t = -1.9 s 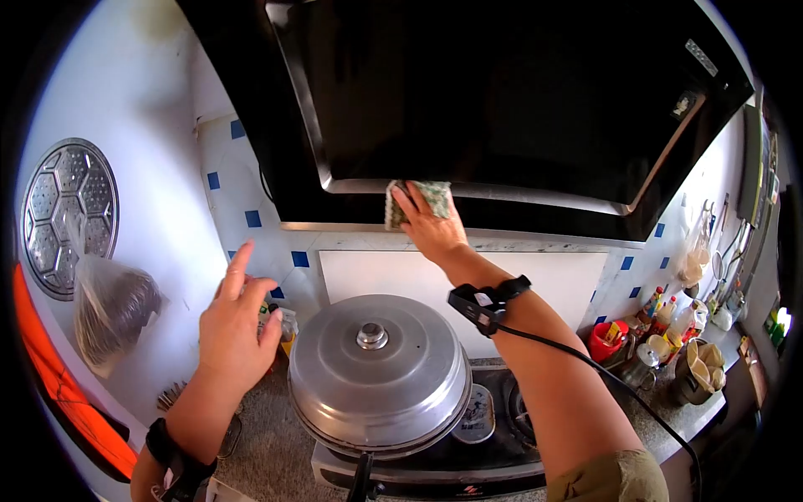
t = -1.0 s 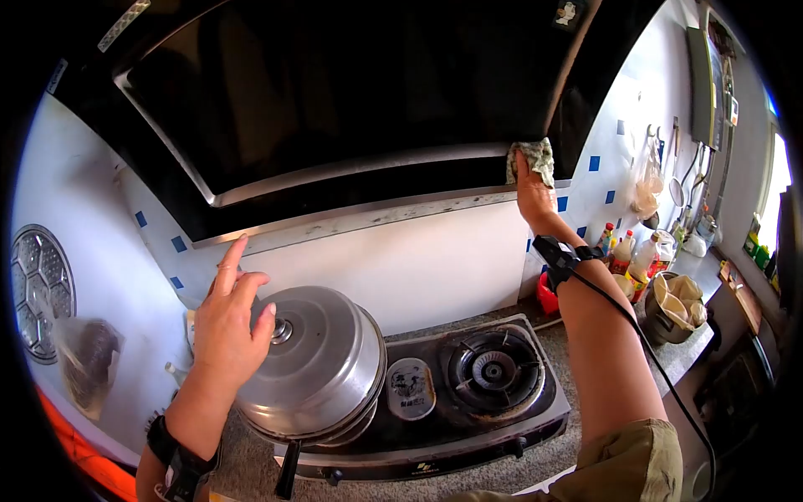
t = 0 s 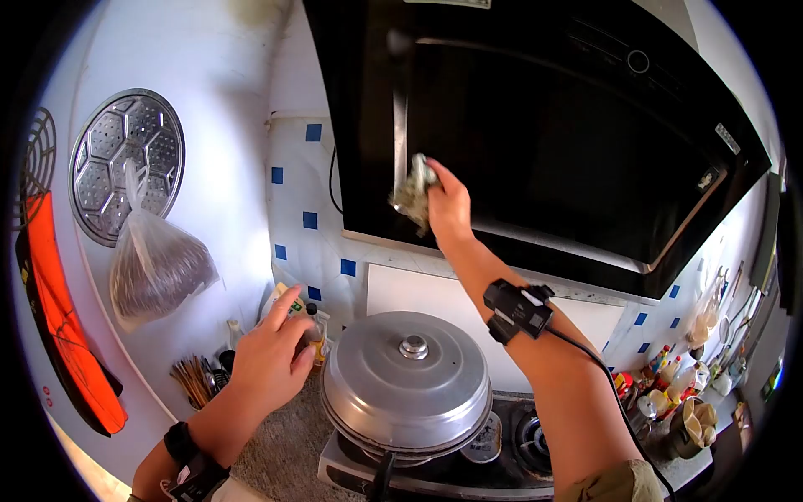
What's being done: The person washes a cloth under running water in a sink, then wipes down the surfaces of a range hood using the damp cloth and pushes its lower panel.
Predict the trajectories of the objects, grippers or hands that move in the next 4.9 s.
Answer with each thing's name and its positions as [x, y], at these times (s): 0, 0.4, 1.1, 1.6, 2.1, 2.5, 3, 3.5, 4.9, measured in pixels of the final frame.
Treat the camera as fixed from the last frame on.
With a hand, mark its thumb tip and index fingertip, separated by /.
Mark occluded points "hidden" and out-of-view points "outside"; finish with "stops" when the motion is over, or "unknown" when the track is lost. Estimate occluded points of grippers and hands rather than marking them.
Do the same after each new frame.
green patterned cloth: [414, 192] [377, 57] [395, 206] [447, 229] [560, 255] [617, 272] [654, 278] [669, 288] [649, 286]
left hand: [310, 353]/[308, 333] [263, 369]/[261, 351] [276, 396]/[276, 376] [301, 405]/[302, 385] [386, 414]/[390, 393] [536, 384]/[548, 360] [609, 297]/[636, 257] [619, 205]/[654, 167] [591, 197]/[625, 160]
right hand: [435, 185]/[430, 163] [367, 57]/[385, 24] [388, 219]/[397, 186] [433, 240]/[428, 225] [548, 268]/[542, 256] [605, 282]/[602, 271] [642, 287]/[641, 278] [666, 298]/[669, 285] [644, 293]/[649, 280]

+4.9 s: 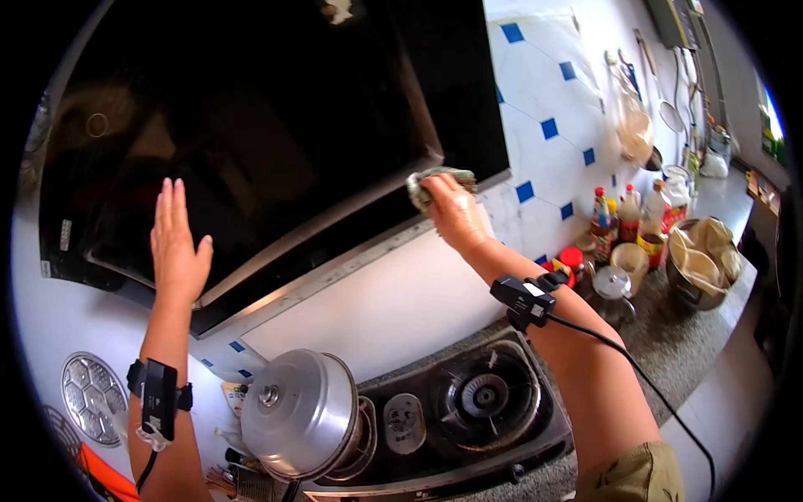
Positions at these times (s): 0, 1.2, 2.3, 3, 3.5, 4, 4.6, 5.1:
green patterned cloth: [438, 186] [411, 224] [300, 286] [328, 235] [219, 307] [197, 328] [283, 283] [449, 205]
left hand: [198, 238]/[178, 179] [214, 265]/[202, 209] [166, 364]/[142, 328] [158, 396]/[133, 365] [166, 422]/[144, 395] [180, 440]/[164, 418] [197, 439]/[185, 413] [222, 421]/[211, 389]
right hand: [439, 199]/[427, 182] [401, 257]/[388, 230] [288, 299]/[302, 267] [321, 254]/[305, 233] [228, 329]/[208, 319] [213, 344]/[204, 341] [298, 294]/[276, 293] [453, 230]/[437, 209]

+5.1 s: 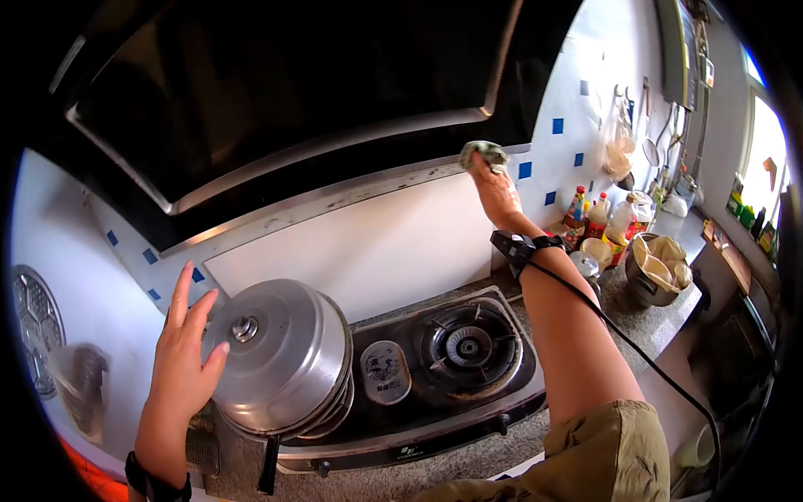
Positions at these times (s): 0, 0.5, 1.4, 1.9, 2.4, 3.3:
green patterned cloth: [483, 156] [472, 170] [462, 183] stops
long metal range hood grease tray: [341, 186] [341, 186] [341, 186] [341, 186] [351, 189] [362, 193]
left hand: [217, 349]/[210, 298] [260, 302]/[257, 248] [280, 197]/[273, 228] [259, 192]/[280, 195] [253, 199]/[278, 185] [249, 200]/[275, 189]
right hand: [481, 178]/[472, 156] [479, 165]/[484, 155] [479, 145]/[465, 161] [477, 144]/[457, 154] [479, 145]/[456, 153] [477, 153]/[464, 158]

